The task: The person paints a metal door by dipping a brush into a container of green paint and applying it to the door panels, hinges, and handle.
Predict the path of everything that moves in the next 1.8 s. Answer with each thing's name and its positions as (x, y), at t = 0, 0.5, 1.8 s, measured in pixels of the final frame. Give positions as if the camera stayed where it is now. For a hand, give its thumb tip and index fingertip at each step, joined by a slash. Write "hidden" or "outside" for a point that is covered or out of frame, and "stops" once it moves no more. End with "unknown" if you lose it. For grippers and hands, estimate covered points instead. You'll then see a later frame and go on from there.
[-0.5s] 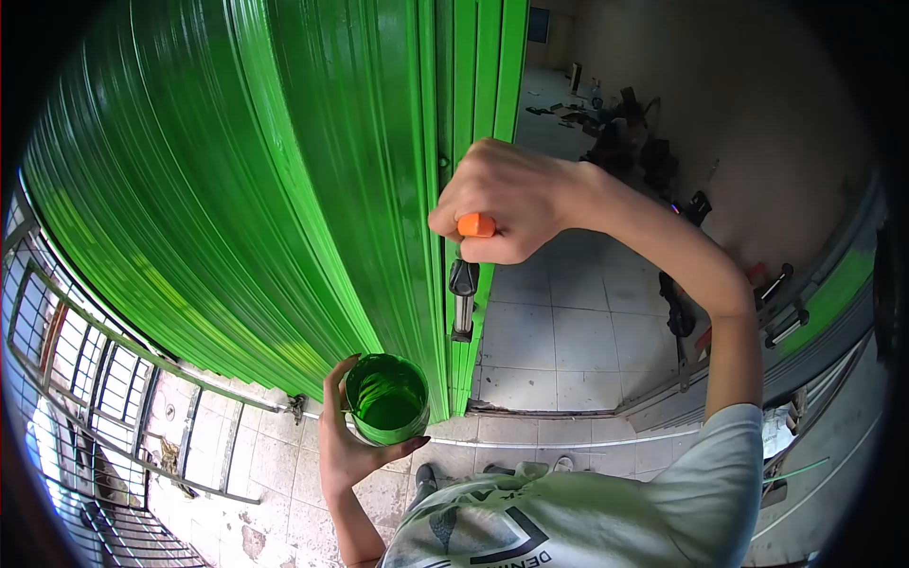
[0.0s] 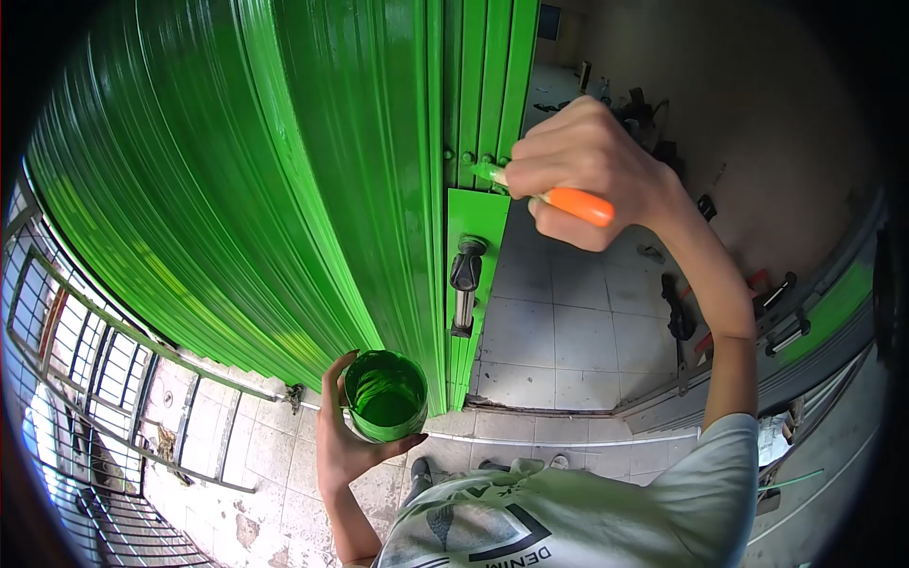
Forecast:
paintbrush with orange-tipped handle: (540, 190) (593, 291) (525, 304)
container of green paint: (385, 396) (384, 402) (406, 410)
left hand: (422, 436)/(354, 353) (425, 439)/(354, 357) (447, 446)/(367, 370)
right hand: (543, 202)/(564, 191) (609, 311)/(600, 291) (531, 313)/(523, 300)

